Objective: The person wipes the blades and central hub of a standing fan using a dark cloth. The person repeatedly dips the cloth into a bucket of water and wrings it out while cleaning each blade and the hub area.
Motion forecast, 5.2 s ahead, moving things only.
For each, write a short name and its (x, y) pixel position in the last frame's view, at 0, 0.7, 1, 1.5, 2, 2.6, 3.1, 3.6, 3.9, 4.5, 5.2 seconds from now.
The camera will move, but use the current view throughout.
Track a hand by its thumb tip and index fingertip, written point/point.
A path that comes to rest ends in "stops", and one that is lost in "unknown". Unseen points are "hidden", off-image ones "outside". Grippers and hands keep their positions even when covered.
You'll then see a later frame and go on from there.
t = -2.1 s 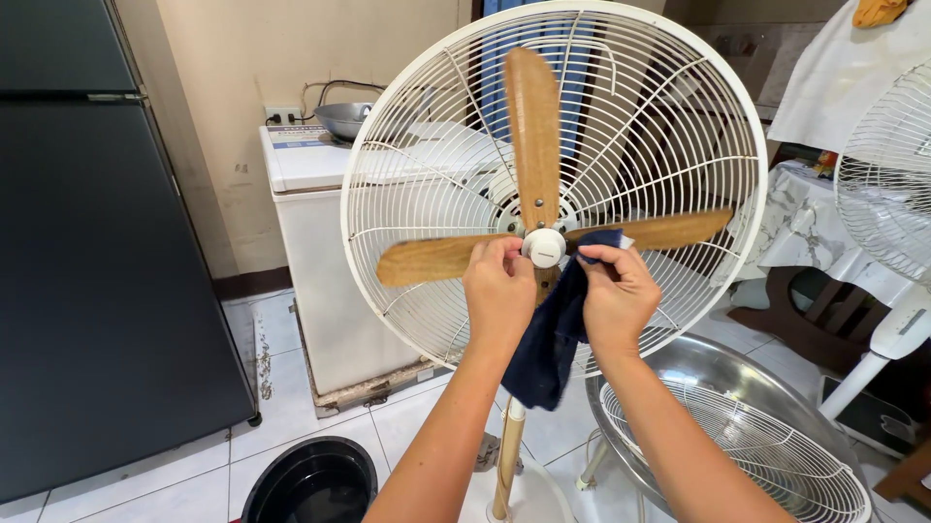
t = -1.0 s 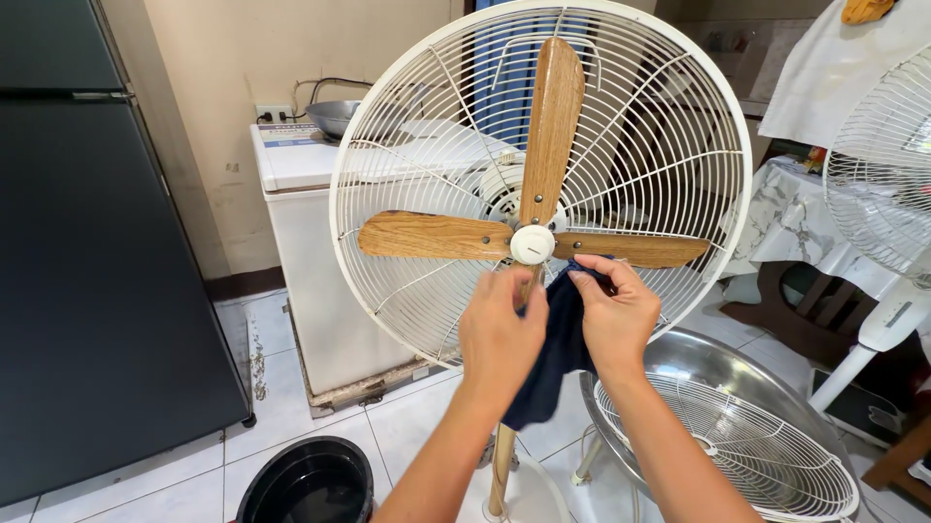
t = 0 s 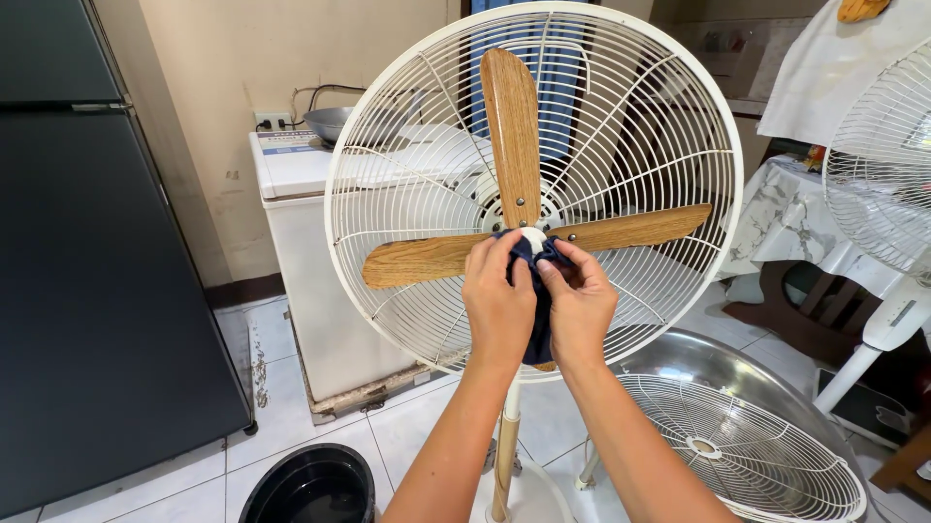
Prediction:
dark navy cloth: (537, 291) (531, 301) (511, 318) (574, 310) (556, 301) (550, 310) (546, 299) (543, 320) (543, 316) (522, 301) (537, 285)
left hand: (519, 263)/(517, 235) (513, 297)/(508, 270) (526, 321)/(527, 290) (562, 319)/(565, 271) (560, 313)/(557, 268) (553, 319)/(551, 274) (559, 310)/(555, 264) (531, 318)/(531, 274) (542, 314)/(545, 272) (509, 271)/(486, 231) (521, 270)/(502, 221)
right hand: (542, 265)/(554, 241) (541, 279)/(549, 259) (557, 300)/(561, 274) (590, 286)/(593, 267) (578, 297)/(577, 282) (578, 297)/(577, 283) (578, 300)/(576, 286) (573, 296)/(573, 283) (573, 298)/(572, 285) (547, 277)/(548, 258) (548, 269)/(555, 235)

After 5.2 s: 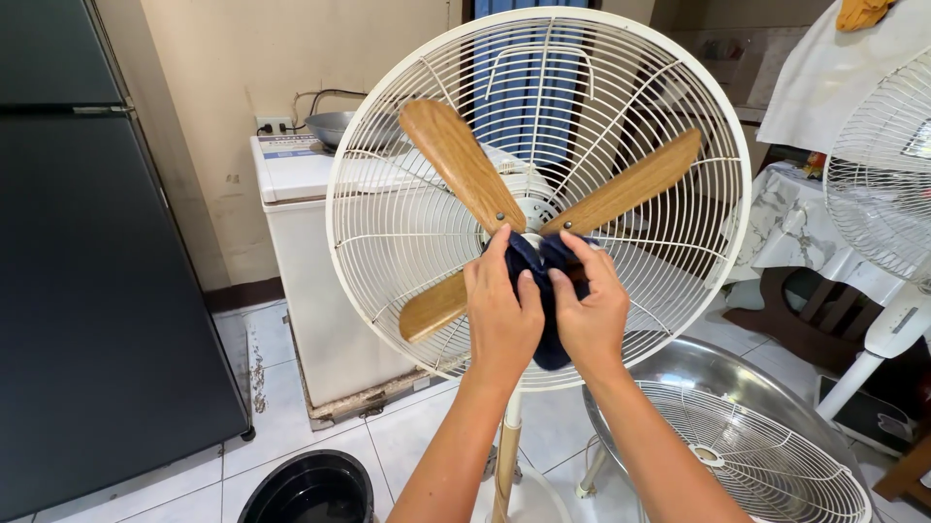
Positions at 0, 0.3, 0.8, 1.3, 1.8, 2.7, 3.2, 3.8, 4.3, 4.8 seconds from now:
dark navy cloth: (541, 291) (536, 276) (540, 298) (518, 289) (512, 286) (528, 295) (539, 352) (529, 350) (539, 329) (516, 312)
left hand: (525, 275)/(506, 225) (529, 264)/(512, 217) (517, 290)/(497, 248) (516, 261)/(491, 211) (528, 266)/(514, 226) (538, 308)/(520, 275) (534, 351)/(516, 310) (522, 336)/(520, 332) (548, 334)/(538, 309) (516, 319)/(496, 306)
right hand: (552, 274)/(560, 240) (533, 265)/(547, 230) (543, 285)/(561, 250) (532, 267)/(545, 230) (536, 263)/(544, 233) (541, 268)/(549, 236) (555, 325)/(543, 304) (522, 374)/(541, 328) (554, 337)/(548, 313) (555, 342)/(570, 320)

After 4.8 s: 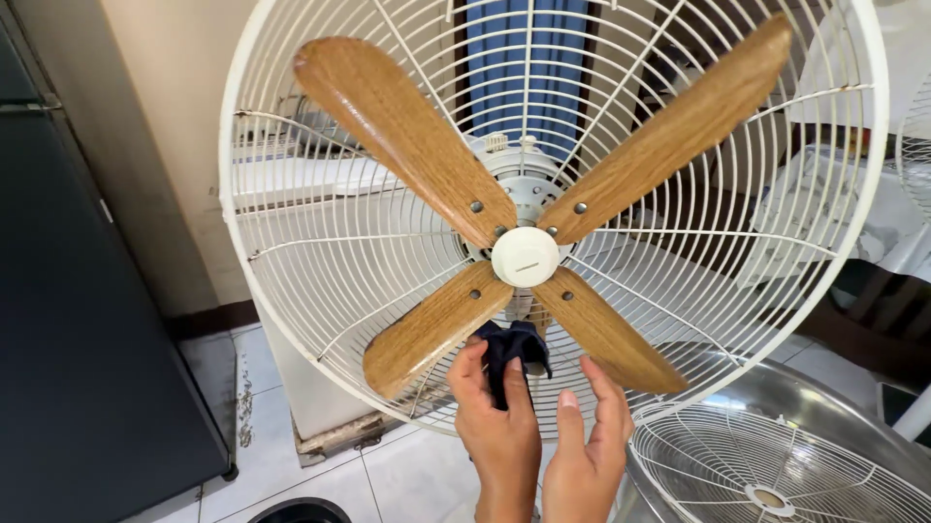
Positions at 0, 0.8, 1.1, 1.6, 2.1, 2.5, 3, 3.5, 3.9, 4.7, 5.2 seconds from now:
dark navy cloth: (509, 356) (491, 341) (487, 351) (495, 334) (490, 341) (490, 370) (483, 366) (490, 363) (482, 366) (470, 368) (469, 367)
left hand: (508, 365)/(481, 346) (510, 368)/(509, 312) (524, 365)/(536, 326) (497, 373)/(501, 323) (493, 380)/(494, 328) (502, 378)/(507, 341) (483, 384)/(486, 349) (488, 390)/(492, 349) (480, 394)/(481, 351) (471, 399)/(469, 353) (463, 393)/(467, 349)
right hand: (565, 398)/(586, 366) (606, 420)/(591, 409) (614, 401)/(599, 397) (620, 413)/(596, 410) (606, 415)/(590, 407) (603, 417)/(588, 409) (599, 419)/(587, 411) (589, 422)/(576, 416) (569, 423)/(557, 418) (563, 427)/(560, 422) (557, 406)/(565, 368)

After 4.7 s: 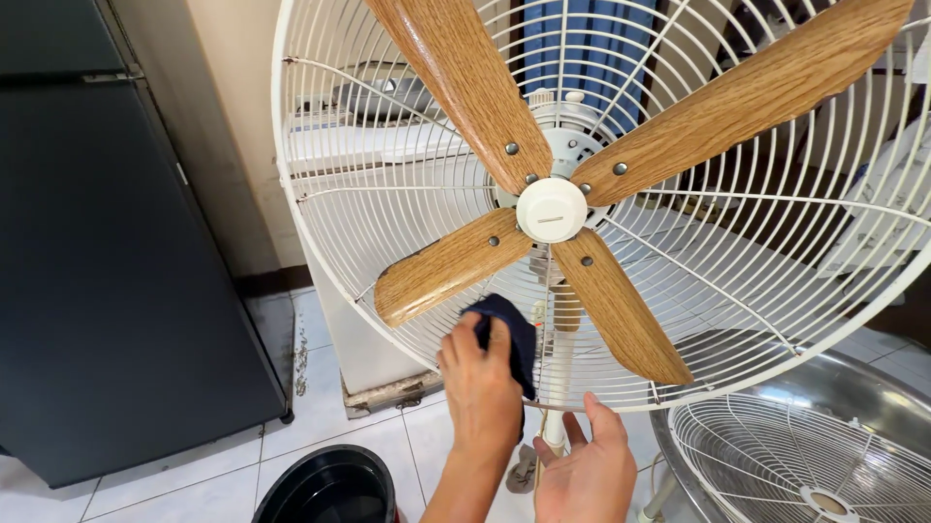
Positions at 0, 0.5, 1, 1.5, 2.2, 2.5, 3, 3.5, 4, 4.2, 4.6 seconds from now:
dark navy cloth: (503, 337) (503, 335) (511, 337) (524, 353) (523, 359) (522, 370) (517, 372) (479, 363) (463, 372) (531, 380) (498, 389)
left hand: (504, 367)/(503, 322) (495, 360)/(501, 317) (513, 373)/(514, 321) (517, 370)/(530, 329) (519, 389)/(527, 340) (523, 376)/(534, 345) (506, 391)/(509, 346) (477, 373)/(478, 330) (476, 378)/(480, 338) (526, 397)/(534, 363) (522, 393)/(532, 356)
right hand: (596, 403)/(594, 400) (589, 378)/(602, 344) (583, 364)/(619, 324) (590, 365)/(624, 334) (572, 370)/(607, 336) (571, 370)/(605, 338) (572, 371)/(604, 339) (573, 373)/(604, 342) (571, 372)/(602, 340) (567, 372)/(599, 340) (579, 373)/(598, 341)

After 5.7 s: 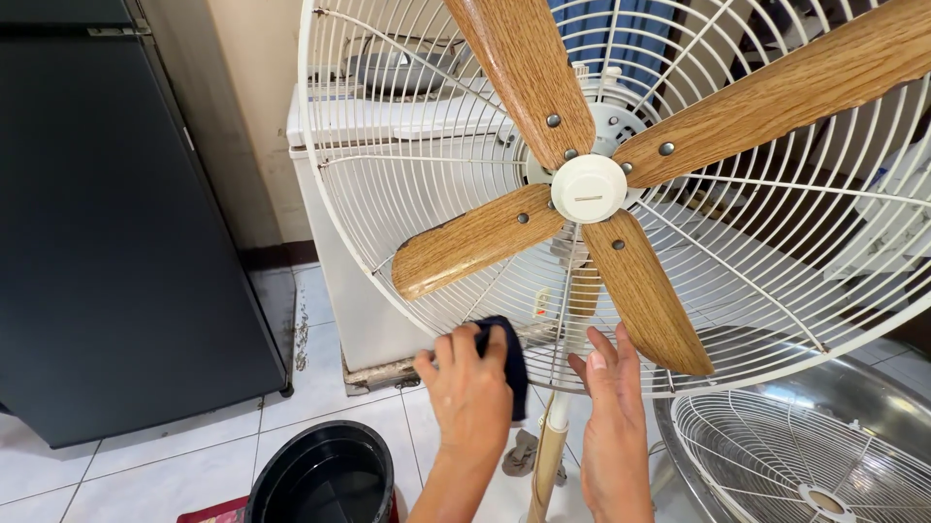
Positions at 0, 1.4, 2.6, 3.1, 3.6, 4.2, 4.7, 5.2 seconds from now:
dark navy cloth: (499, 363) (449, 369) (499, 383) (540, 421) (421, 380) (451, 342) (473, 345) (528, 290)
left hand: (490, 367)/(497, 332) (476, 369)/(483, 340) (495, 393)/(506, 366) (529, 416)/(540, 381) (453, 384)/(459, 348) (476, 340)/(483, 303) (471, 339)/(477, 303) (530, 286)/(532, 243)

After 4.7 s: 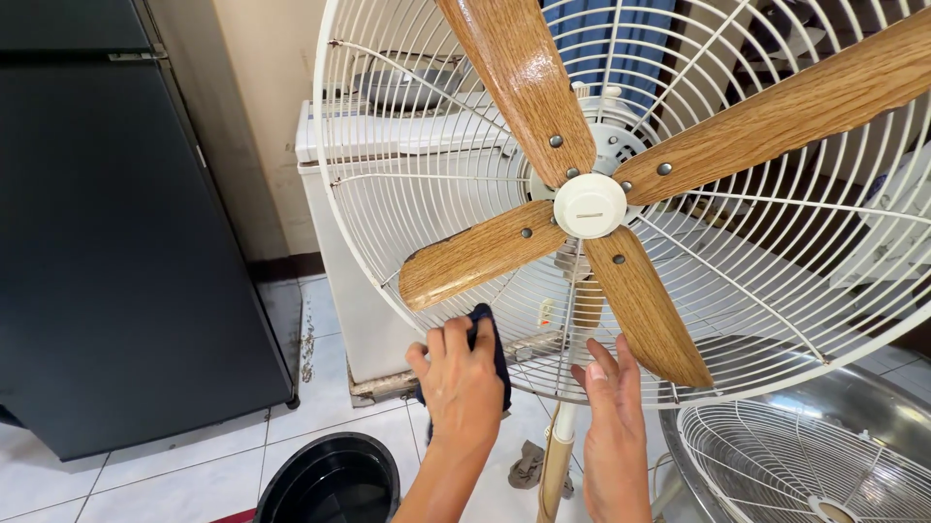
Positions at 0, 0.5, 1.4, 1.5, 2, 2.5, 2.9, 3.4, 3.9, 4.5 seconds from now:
dark navy cloth: (480, 356) (534, 302) (567, 309) (572, 315) (555, 387) (573, 368) (639, 396) (567, 336) (562, 328) (568, 332)
wood-grain fan blades with white hub: (589, 206) (589, 206) (589, 206) (586, 214) (580, 231) (576, 235) (579, 233) (576, 230) (581, 223) (576, 230)
left hand: (478, 350)/(484, 315) (536, 298)/(538, 257) (573, 313)/(578, 274) (572, 329)/(578, 282) (554, 409)/(561, 366) (569, 389)/(568, 328) (641, 418)/(645, 358) (608, 354)/(602, 296) (607, 350)/(610, 300) (616, 344)/(601, 294)
right hand: (599, 370)/(616, 343) (598, 365)/(618, 337) (604, 376)/(613, 344) (629, 385)/(636, 345) (613, 405)/(618, 366) (803, 411)/(854, 383) (691, 369)/(668, 342) (732, 382)/(742, 361) (764, 401)/(806, 385) (691, 349)/(853, 381)

